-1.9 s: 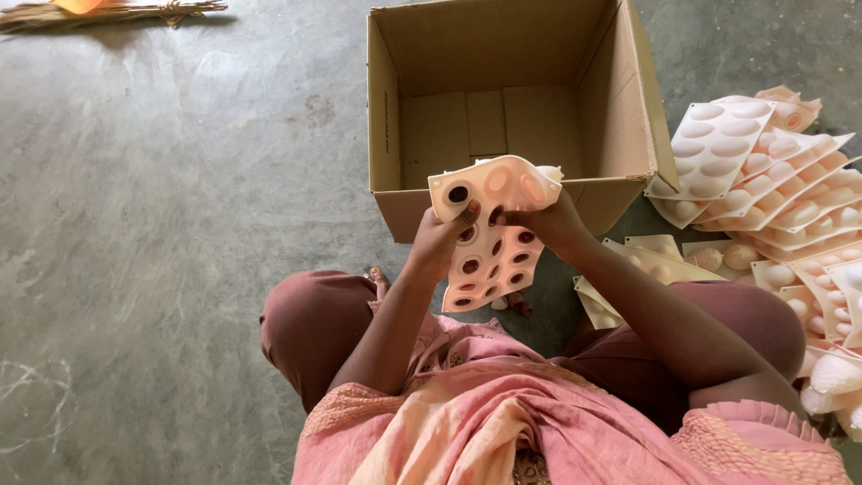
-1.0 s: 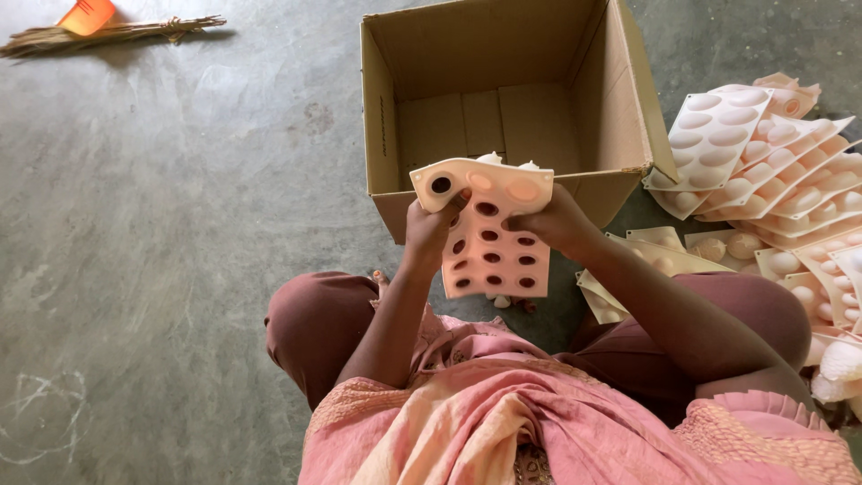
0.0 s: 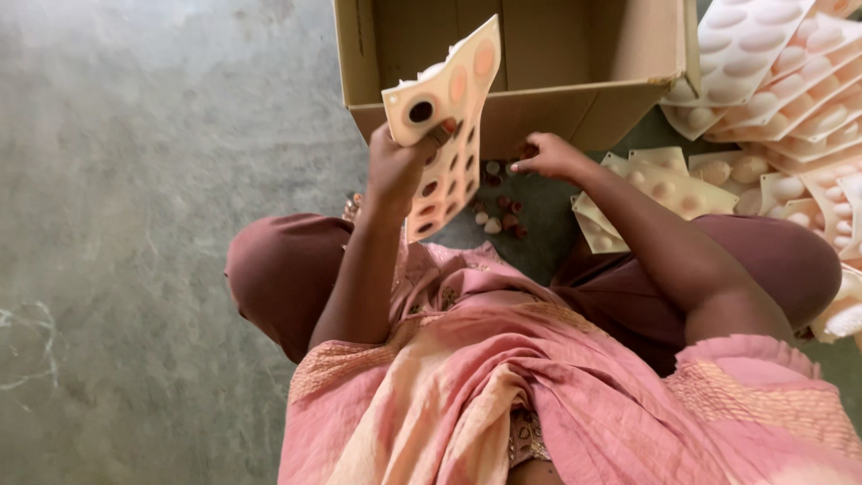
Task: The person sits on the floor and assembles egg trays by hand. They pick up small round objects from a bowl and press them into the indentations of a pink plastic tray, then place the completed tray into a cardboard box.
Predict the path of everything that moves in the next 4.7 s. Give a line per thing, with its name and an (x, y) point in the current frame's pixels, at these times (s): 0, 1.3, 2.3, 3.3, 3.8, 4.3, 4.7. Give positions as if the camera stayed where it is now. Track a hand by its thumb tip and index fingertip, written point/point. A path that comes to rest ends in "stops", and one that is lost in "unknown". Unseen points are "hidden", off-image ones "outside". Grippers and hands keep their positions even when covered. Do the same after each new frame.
pink silicone egg tray: (442, 135) (416, 121) (469, 141) (479, 161) (496, 141) (499, 178) (502, 172)
reddish-brown egg-shaped piece: (510, 222) hidden (556, 126) (551, 144) (551, 152) (510, 184) hidden
left hand: (450, 129)/(446, 118) (422, 119)/(414, 103) (419, 129)/(424, 99) (428, 139)/(431, 114) (446, 147)/(359, 53) (491, 184)/(470, 110) (496, 166)/(505, 129)
right hand: (512, 169)/(516, 152) (500, 199)/(501, 190) (574, 121)/(559, 90) (555, 149)/(531, 94) (532, 164)/(542, 120) (509, 182)/(502, 154) (510, 154)/(521, 112)

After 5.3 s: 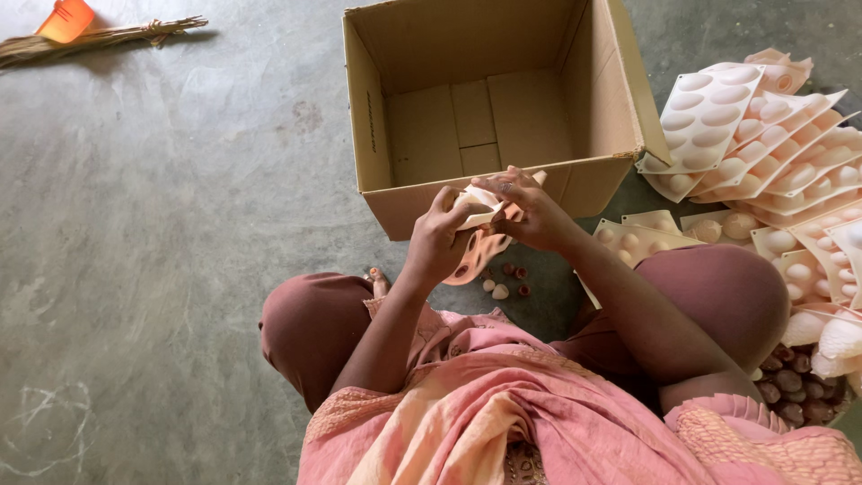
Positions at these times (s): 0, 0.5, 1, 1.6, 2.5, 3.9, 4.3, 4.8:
pink silicone egg tray: (482, 232) (506, 252) (516, 248) (493, 244) (489, 245) (492, 240) stops
left hand: (476, 229)/(485, 208) (486, 239)/(488, 234) (493, 246)/(497, 242) (473, 212)/(463, 203) (452, 198)/(443, 196) (466, 205)/(451, 173) (475, 237)/(461, 178) (476, 249)/(459, 176)
right hand: (486, 227)/(475, 183) (489, 196)/(484, 193) (496, 193)/(506, 201) (485, 203)/(495, 203) (481, 215)/(491, 214) (497, 203)/(501, 212) (503, 200)/(506, 212) (514, 192)/(507, 204)

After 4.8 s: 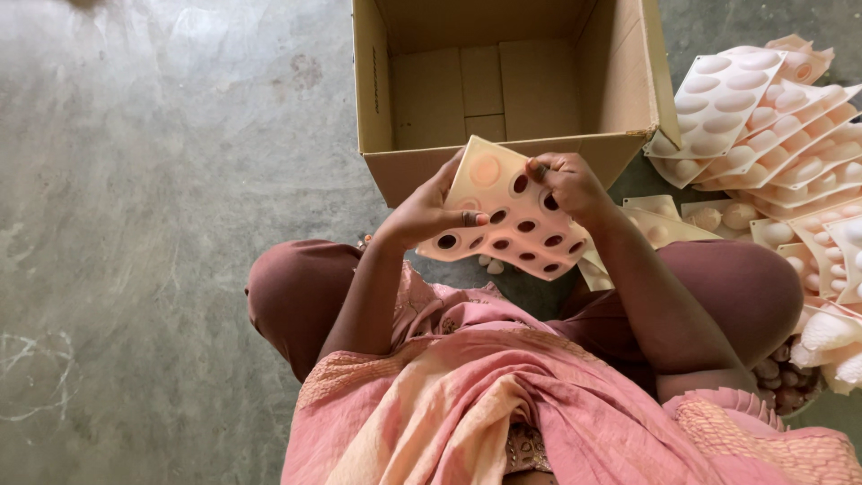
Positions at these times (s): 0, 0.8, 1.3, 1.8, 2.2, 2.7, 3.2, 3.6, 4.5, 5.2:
pink silicone egg tray: (506, 213) (481, 185) (428, 183) (427, 179) (473, 188) (482, 202) (496, 196) (497, 204) (499, 212) (505, 222)
white egg-shaped piece: (496, 267) (496, 267) (508, 239) (524, 204) (540, 168) (496, 198) hidden hidden hidden hidden
left hand: (487, 222)/(474, 143) (464, 195)/(468, 154) (404, 190)/(404, 175) (420, 185)/(419, 182) (456, 174)/(454, 165) (479, 169)/(486, 170) (487, 172)/(488, 166) (503, 190)/(502, 175) (507, 207)/(504, 180) (511, 199)/(506, 160)
right hand: (528, 164)/(520, 176) (524, 174)/(528, 149) (509, 263)/(501, 244) (502, 266)/(497, 255) (538, 175)/(543, 158) (483, 223)/(504, 175) (473, 216)/(503, 167) (477, 203)/(549, 111) (487, 183)/(513, 133) (505, 198)/(513, 159)

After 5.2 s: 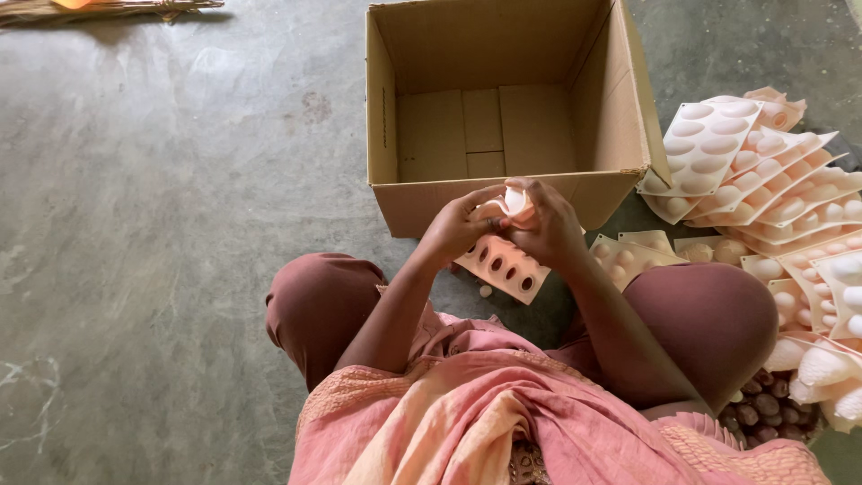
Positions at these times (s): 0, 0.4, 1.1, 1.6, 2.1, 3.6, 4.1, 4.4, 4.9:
pink silicone egg tray: (504, 245) (506, 244) (505, 248) (524, 253) (493, 258) (515, 247) (515, 251) stops
left hand: (509, 223)/(504, 188) (491, 212)/(487, 173) (486, 201)/(473, 166) (494, 223)/(488, 175) (474, 202)/(473, 206) (505, 263)/(504, 210) (505, 260)/(502, 211) (503, 263)/(501, 212) (498, 251)/(497, 194)
right hand: (503, 222)/(511, 186) (510, 229)/(516, 220) (502, 244)/(496, 235) (529, 217)/(538, 212) (500, 250)/(505, 243) (536, 203)/(527, 186) (534, 205)/(524, 187) (531, 205)/(524, 188) (526, 211)/(520, 186)

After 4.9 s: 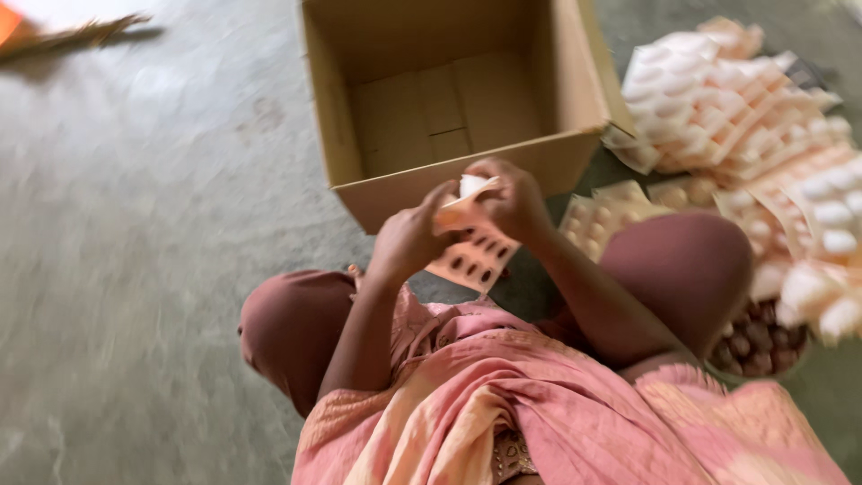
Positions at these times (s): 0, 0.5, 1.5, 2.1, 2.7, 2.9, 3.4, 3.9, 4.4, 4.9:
pink silicone egg tray: (473, 237) (491, 194) (474, 213) (439, 220) (420, 206) (410, 210) (415, 217) (433, 214) (447, 192) (446, 190)
dark brown egg-shaped piece: hidden hidden hidden hidden (698, 137) (516, 167) (454, 172) (472, 173) (491, 174) (491, 172)
left hand: (462, 240)/(451, 182) (469, 189)/(461, 135) (456, 186)/(459, 162) (431, 181)/(435, 166) (398, 155)/(419, 144) (393, 153)/(413, 142) (422, 167)/(436, 156) (436, 180)/(419, 126) (440, 214)/(423, 164) (437, 210)/(425, 152)
right hand: (483, 193)/(472, 170) (471, 198)/(480, 158) (687, 280)/(698, 264) (681, 270)/(697, 269) (688, 158)/(683, 148) (484, 181)/(494, 171) (439, 203)/(419, 165) (432, 194)/(434, 185) (452, 156)/(459, 161) (456, 155)/(460, 159)

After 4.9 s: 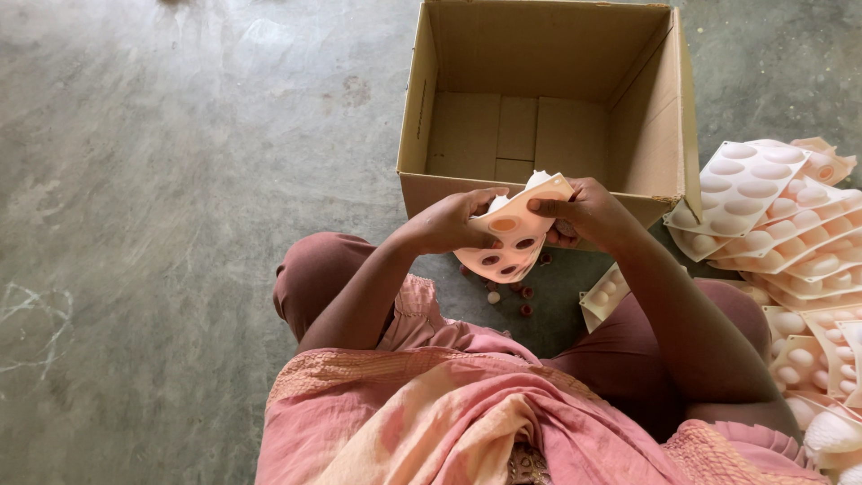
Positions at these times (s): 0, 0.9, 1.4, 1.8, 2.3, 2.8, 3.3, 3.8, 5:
pink silicone egg tray: (512, 232) (507, 245) (496, 260) (494, 263) (495, 256) (514, 249) (510, 250) (506, 250) (485, 253)
dark brown egg-shaped piece: (563, 232) hidden hidden hidden hidden hidden hidden (548, 214) (507, 228)
left hand: (497, 248)/(504, 189) (506, 261)/(513, 177) (519, 248)/(541, 202) (517, 239)/(532, 197) (511, 234)/(526, 201) (491, 233)/(530, 195) (512, 225)/(532, 179) (525, 210)/(523, 195) (507, 201)/(510, 193)
right hand: (535, 203)/(536, 208) (516, 224)/(515, 223) (506, 234)/(515, 247) (506, 234)/(517, 236) (512, 228)/(512, 220) (526, 218)/(526, 214) (530, 209)/(532, 205) (522, 214)/(524, 200) (505, 231)/(520, 206)

